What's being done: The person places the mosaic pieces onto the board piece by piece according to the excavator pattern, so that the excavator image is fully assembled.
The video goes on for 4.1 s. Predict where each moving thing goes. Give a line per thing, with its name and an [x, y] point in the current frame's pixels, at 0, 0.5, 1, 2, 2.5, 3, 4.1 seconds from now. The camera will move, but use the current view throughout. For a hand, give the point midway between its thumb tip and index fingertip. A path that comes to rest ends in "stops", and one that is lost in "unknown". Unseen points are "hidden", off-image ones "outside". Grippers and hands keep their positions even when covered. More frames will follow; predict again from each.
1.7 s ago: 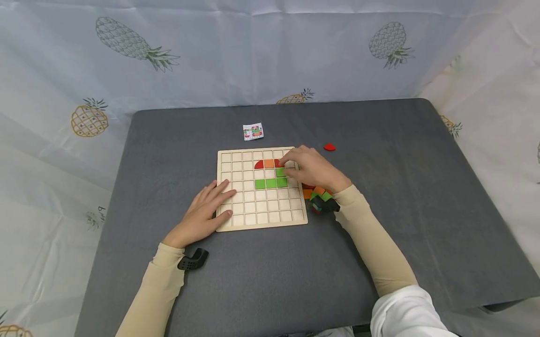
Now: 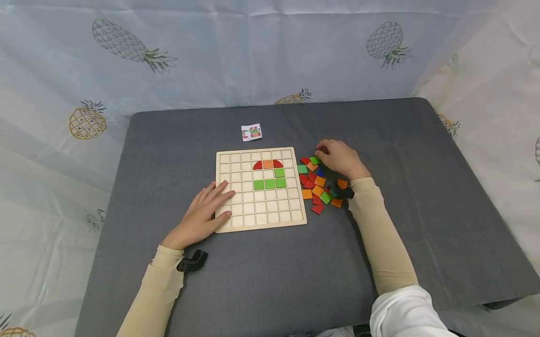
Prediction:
light green square tile: [315, 160] [315, 156] [294, 146] [256, 174] stops
right hand: [316, 153] [316, 156] [296, 146] [255, 172] [256, 172] [256, 172] [295, 148]

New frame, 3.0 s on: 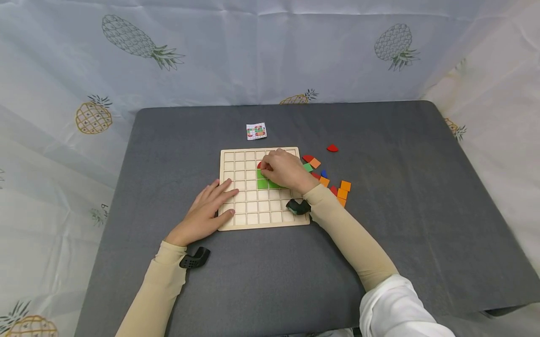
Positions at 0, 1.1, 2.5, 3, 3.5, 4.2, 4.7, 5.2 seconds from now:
red quarter-circle tile: [307, 157] [307, 157] [293, 150] [273, 167] [273, 174] stops
right hand: [261, 172] [300, 148] [290, 152] [272, 166] [270, 173] [271, 173] [277, 162] [286, 152]

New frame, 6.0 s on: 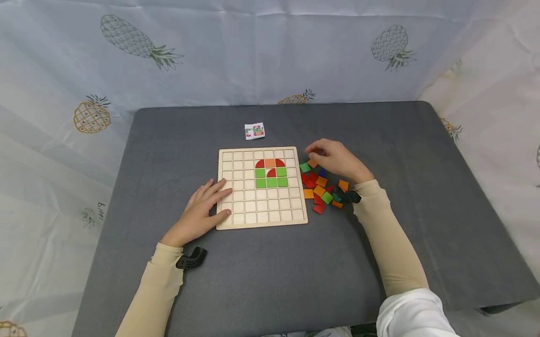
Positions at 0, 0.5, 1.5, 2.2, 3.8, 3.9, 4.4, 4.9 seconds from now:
blue semicircle tile: [323, 173] [323, 173] [323, 172] [321, 165] [294, 171] stops
right hand: [308, 154] [315, 157] [323, 171] [318, 166] [302, 161] [305, 159] [308, 163] [311, 163]

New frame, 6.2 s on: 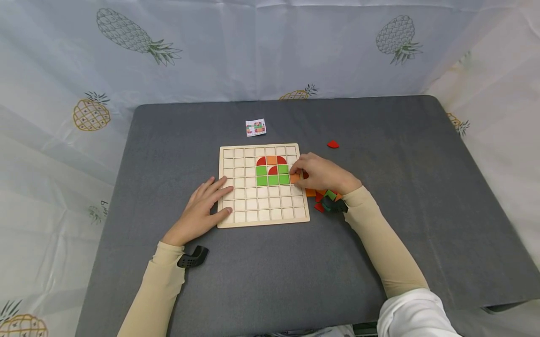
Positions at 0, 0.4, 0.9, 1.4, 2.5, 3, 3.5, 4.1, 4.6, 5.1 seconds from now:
right hand: [293, 181] [295, 170] [294, 170] [295, 169] [295, 169] [298, 165] [307, 161] [309, 166] [308, 163] [309, 162]

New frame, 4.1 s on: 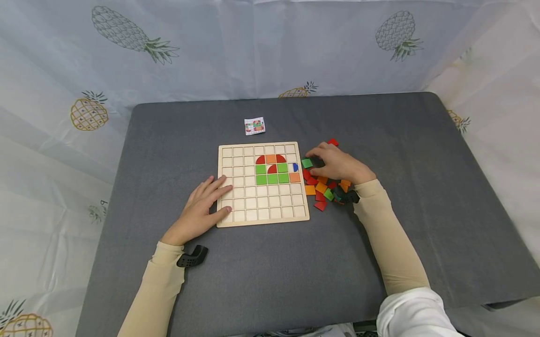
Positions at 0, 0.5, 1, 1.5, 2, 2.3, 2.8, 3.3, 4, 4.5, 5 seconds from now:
orange square tile: [322, 179] [322, 179] [322, 179] [322, 179] [322, 179] [322, 179] [322, 177] [325, 163] [296, 174] [286, 185] [285, 188]
right hand: [308, 165] [307, 162] [309, 161] [309, 160] [314, 156] [327, 151] [327, 163] [323, 165] [292, 176] [284, 188] [283, 189]

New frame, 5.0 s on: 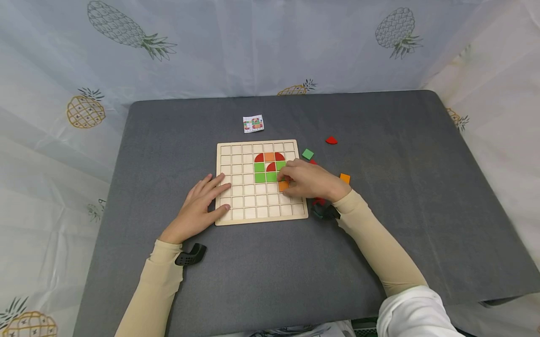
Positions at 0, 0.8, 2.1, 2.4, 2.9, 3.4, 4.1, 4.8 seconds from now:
orange square tile: [345, 178] hidden [346, 178] [346, 179] [332, 170] [299, 167] [271, 188] [272, 190]
right hand: [282, 187] [288, 169] [347, 180] [347, 180] [333, 172] [298, 169] [270, 187] [270, 188]

